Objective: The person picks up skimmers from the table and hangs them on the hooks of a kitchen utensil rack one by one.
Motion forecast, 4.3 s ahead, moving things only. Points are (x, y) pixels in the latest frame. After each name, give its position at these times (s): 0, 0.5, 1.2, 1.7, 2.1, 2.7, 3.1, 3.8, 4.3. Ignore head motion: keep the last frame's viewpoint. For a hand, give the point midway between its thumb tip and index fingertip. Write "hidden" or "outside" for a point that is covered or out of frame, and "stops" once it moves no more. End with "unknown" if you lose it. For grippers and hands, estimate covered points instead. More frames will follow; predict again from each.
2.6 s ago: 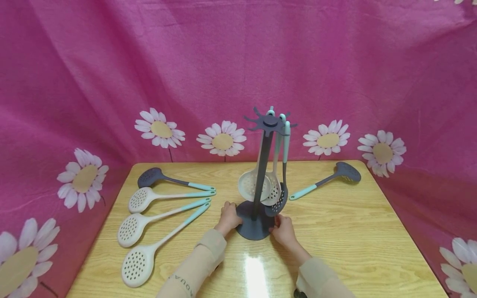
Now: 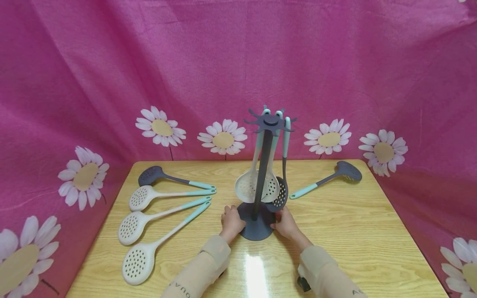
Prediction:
left hand: (243, 214) (240, 210) (231, 164) (242, 141) (249, 132) (257, 134) stops
right hand: (274, 213) (272, 214) (297, 191) (306, 183) (305, 186) (304, 190) stops

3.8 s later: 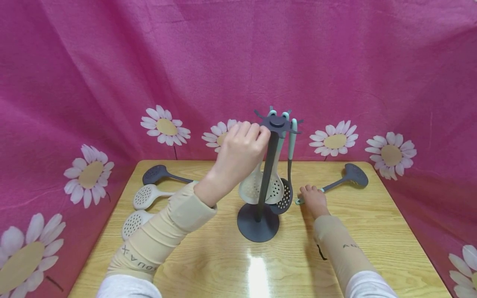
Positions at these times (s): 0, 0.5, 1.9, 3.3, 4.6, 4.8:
dark gray skimmer with mint handle: (336, 184) (336, 183) (326, 171) (307, 180) (288, 177) (288, 176)
right hand: (306, 194) (306, 191) (321, 148) (303, 145) (291, 147) (290, 147)

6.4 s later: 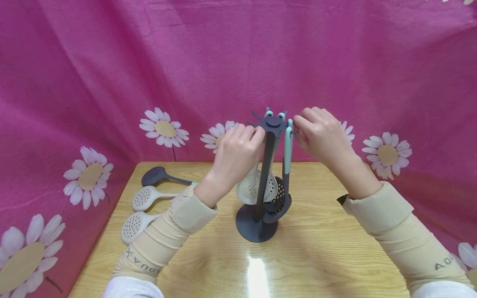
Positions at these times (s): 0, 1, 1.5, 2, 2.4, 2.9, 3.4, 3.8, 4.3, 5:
white skimmer with mint handle: hidden (154, 249) (154, 249) (154, 249) (154, 249) (160, 245) (158, 244) (159, 242) (224, 173) (229, 139)
left hand: (258, 136) (228, 169) (215, 198) (210, 203) (210, 204) (210, 205) (211, 204) (221, 196) (226, 176) (237, 134)

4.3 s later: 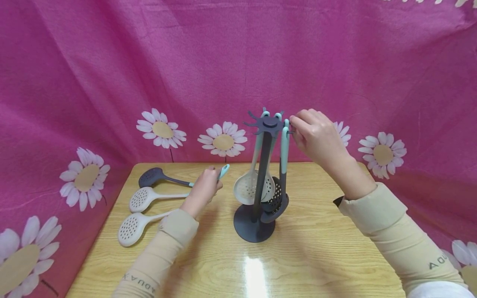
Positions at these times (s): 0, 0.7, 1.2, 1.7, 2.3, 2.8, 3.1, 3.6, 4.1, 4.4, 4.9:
white skimmer with mint handle: (221, 173) (226, 140) (217, 163) (228, 153) (236, 150) (243, 153) (245, 155) stops
left hand: (223, 177) (234, 134) (241, 122) (248, 122) (254, 130) (255, 131) (255, 131) (256, 131) (249, 134) (237, 145) (221, 165)

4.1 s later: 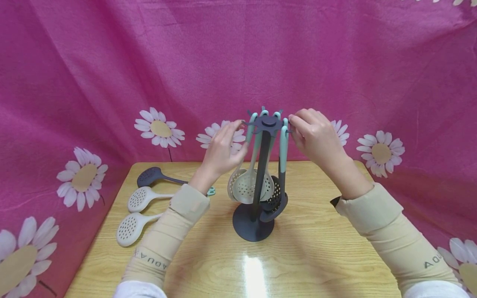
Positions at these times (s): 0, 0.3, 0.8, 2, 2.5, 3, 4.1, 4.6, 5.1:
white skimmer with mint handle: (154, 217) (154, 217) (154, 217) (154, 217) (155, 218) (154, 218) (164, 204) (187, 176) (202, 170)
left hand: (247, 133) (236, 144) (220, 164) (203, 197) (203, 200) (203, 200) (209, 180) (218, 157) (225, 144)

